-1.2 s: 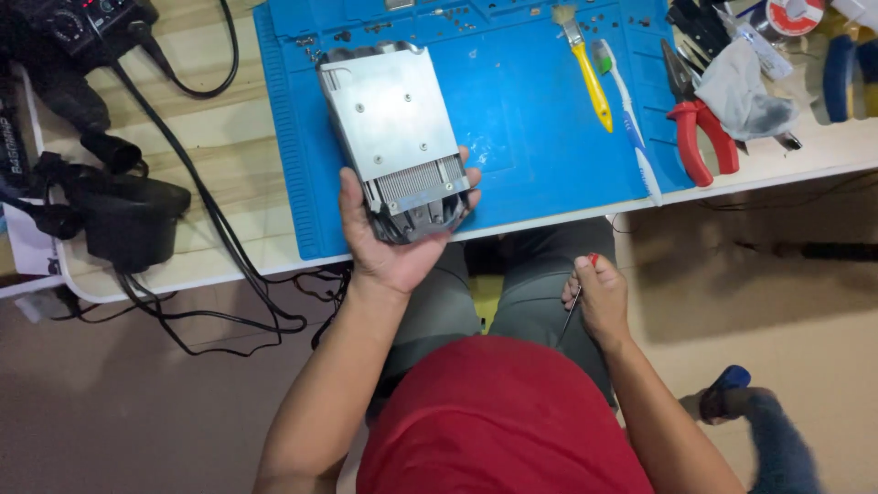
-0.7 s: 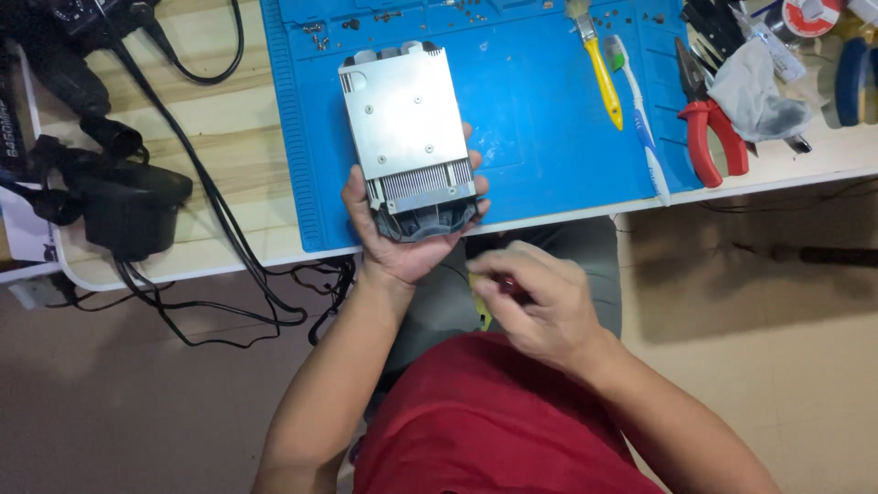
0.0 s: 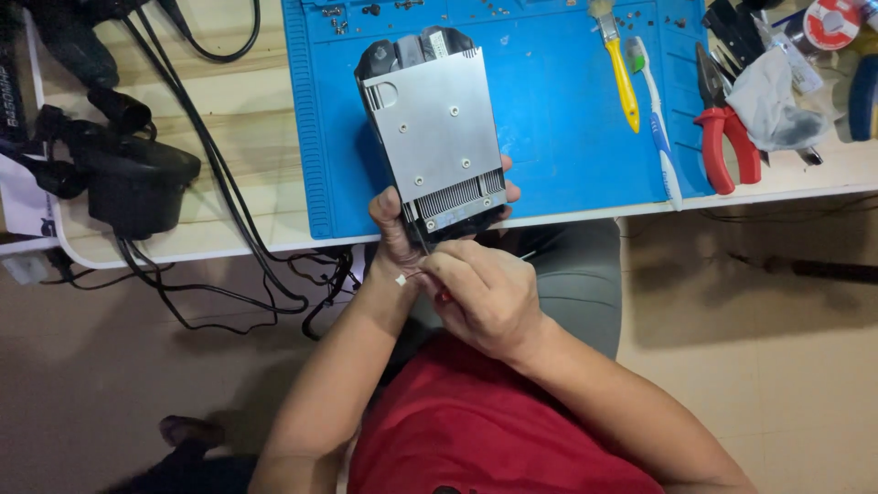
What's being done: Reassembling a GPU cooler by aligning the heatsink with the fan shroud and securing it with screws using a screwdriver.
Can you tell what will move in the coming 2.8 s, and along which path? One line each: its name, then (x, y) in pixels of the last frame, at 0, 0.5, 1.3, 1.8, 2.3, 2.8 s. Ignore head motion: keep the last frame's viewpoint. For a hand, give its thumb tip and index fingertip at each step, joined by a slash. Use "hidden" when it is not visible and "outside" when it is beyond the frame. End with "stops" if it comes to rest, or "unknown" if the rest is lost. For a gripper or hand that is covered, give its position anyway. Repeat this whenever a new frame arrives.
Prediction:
GPU cooler, silver heatsink with black fan shroud: (435, 137) (446, 140) (459, 140) (455, 137) (459, 144) (468, 142)
small red-handled screwdriver: (473, 281) (491, 293) hidden hidden hidden (571, 351)
left hand: (385, 191)/(467, 137) (402, 204)/(492, 151) (417, 197)/(499, 145) (398, 184)/(488, 138) (398, 178)/(479, 132) (402, 179)/(491, 136)
right hand: (424, 273)/(419, 259) (446, 279)/(437, 268) outside unknown

